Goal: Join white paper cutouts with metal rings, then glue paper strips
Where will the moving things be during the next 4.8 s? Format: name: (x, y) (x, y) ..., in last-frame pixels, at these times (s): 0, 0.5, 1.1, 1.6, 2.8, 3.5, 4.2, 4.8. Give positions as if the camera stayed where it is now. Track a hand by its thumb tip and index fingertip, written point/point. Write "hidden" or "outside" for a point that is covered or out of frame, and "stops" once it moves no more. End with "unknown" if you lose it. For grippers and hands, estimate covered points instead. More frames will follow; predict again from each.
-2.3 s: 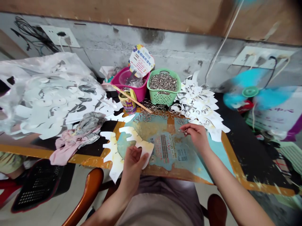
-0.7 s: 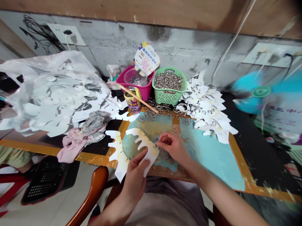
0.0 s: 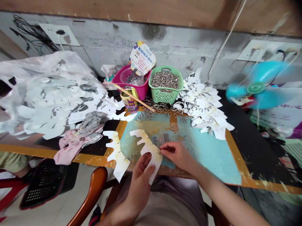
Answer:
white notched paper cutout: (152, 151) (164, 160) (163, 160) (170, 157) (170, 157) (171, 157) (172, 157) (173, 158)
small metal ring: (159, 151) (171, 159) (171, 162) hidden (179, 159) (180, 159) (180, 158) hidden
right hand: (161, 152)/(159, 152) (173, 159)/(173, 162) (173, 161)/(172, 163) (179, 157)/(176, 159) (185, 164)/(180, 164) (185, 163)/(182, 163) (186, 167)/(181, 153) (185, 170)/(182, 156)

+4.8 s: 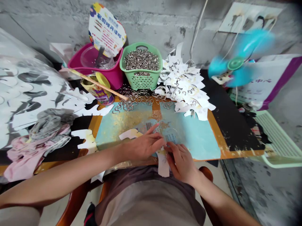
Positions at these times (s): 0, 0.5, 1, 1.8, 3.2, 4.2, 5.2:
white notched paper cutout: (156, 148) (155, 147) (155, 147) (154, 149) (165, 156) (158, 151) (140, 144)
small metal ring: hidden hidden (161, 146) hidden (164, 145) (166, 146) (148, 145)
left hand: (157, 146)/(162, 148) (154, 146)/(156, 149) (152, 150)/(159, 147) (155, 155)/(157, 153) (163, 149)/(158, 157) (136, 150)/(142, 153) (142, 143)/(135, 148)
right hand: (169, 156)/(164, 144) (164, 153)/(157, 144) (166, 153)/(160, 144) (166, 157)/(163, 155) (175, 151)/(167, 154) (170, 151)/(172, 158) (153, 132)/(153, 133)

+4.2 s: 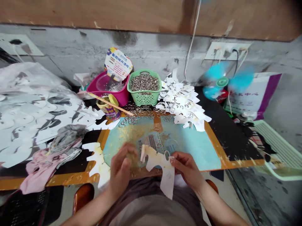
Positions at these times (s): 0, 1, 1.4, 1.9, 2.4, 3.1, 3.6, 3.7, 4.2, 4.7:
white notched paper cutout: (160, 160) (144, 155) (147, 154) (147, 155) (149, 157) (166, 159) (163, 159) stops
small metal ring: (167, 155) (151, 155) (156, 160) (154, 157) (158, 160) hidden hidden hidden hidden hidden
small metal ring: hidden (155, 144) (145, 145) (149, 145) (149, 150) (170, 154) hidden hidden hidden (159, 152)
left hand: (141, 157)/(146, 162) (146, 153)/(139, 159) (149, 158)/(141, 151) (143, 151)/(140, 150) (144, 150)/(140, 149) (158, 169)/(147, 148) (158, 157)/(160, 144) (159, 155)/(161, 144) (158, 156)/(160, 159) (157, 157)/(159, 160)
right hand: (171, 159)/(173, 166) (155, 143)/(155, 143) (144, 145)/(147, 144) (150, 146)/(149, 145) (150, 150)/(151, 150) (171, 152)/(172, 158) (162, 154)/(160, 156) (163, 155)/(161, 157) (167, 156)/(160, 155) (166, 156)/(159, 153)

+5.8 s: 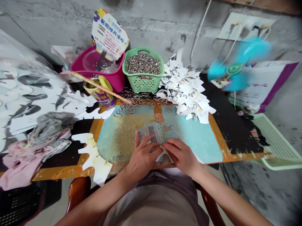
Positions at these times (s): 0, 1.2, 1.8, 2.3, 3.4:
left hand: (160, 153)/(162, 152) (155, 153)/(160, 148) (160, 148)/(161, 151) (161, 147)/(162, 150) (154, 150)/(159, 150)
right hand: (169, 150)/(162, 147) (171, 156)/(165, 144) (171, 158)/(164, 150) (168, 160)/(160, 153) (166, 157)/(159, 148)

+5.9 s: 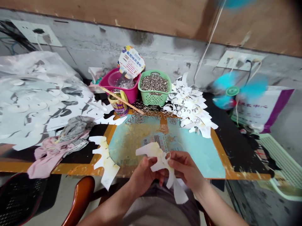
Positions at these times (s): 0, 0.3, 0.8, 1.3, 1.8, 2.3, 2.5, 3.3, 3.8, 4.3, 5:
white notched paper cutout: (162, 161) (168, 165) (165, 169) (167, 165) (165, 162) (163, 160) (163, 160) (148, 156) (147, 157) (149, 160) (151, 160)
small metal ring: (168, 156) (169, 160) (168, 164) hidden hidden hidden hidden hidden hidden hidden hidden
small metal ring: hidden hidden hidden hidden hidden hidden hidden hidden (154, 124) (162, 134) (157, 151)
right hand: (168, 162)/(171, 168) (171, 161)/(172, 166) (170, 161)/(168, 160) (171, 153)/(170, 155) (170, 151)/(168, 151) (166, 151)/(173, 142) (166, 151)/(172, 139) (149, 121)/(144, 121) (155, 124)/(154, 125) (162, 134)/(160, 134) (154, 156)/(156, 147)

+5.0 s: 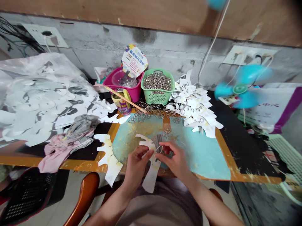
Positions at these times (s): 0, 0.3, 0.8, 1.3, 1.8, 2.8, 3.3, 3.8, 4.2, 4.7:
white notched paper cutout: (154, 158) (155, 159) (156, 159) (159, 158) (165, 158) (168, 163) (170, 163) (169, 164) (169, 164) (171, 163)
small metal ring: (159, 149) (157, 150) (156, 151) (159, 153) (169, 155) hidden hidden (172, 157) stops
left hand: (154, 151)/(151, 153) (154, 151)/(149, 151) (153, 150)/(148, 150) (154, 153)/(151, 148) (165, 174)/(164, 169) (167, 156)/(168, 161) (170, 166)/(169, 163) (166, 158)/(170, 161) (166, 158)/(170, 161) (170, 164)/(173, 161)
right hand: (156, 154)/(159, 146) (153, 156)/(155, 146) (158, 154)/(156, 153) (160, 155)/(160, 158) (171, 155)/(170, 159) (175, 161)/(171, 162) (177, 165)/(169, 160) (177, 165)/(171, 164) (175, 161)/(170, 160) (181, 164)/(173, 159)

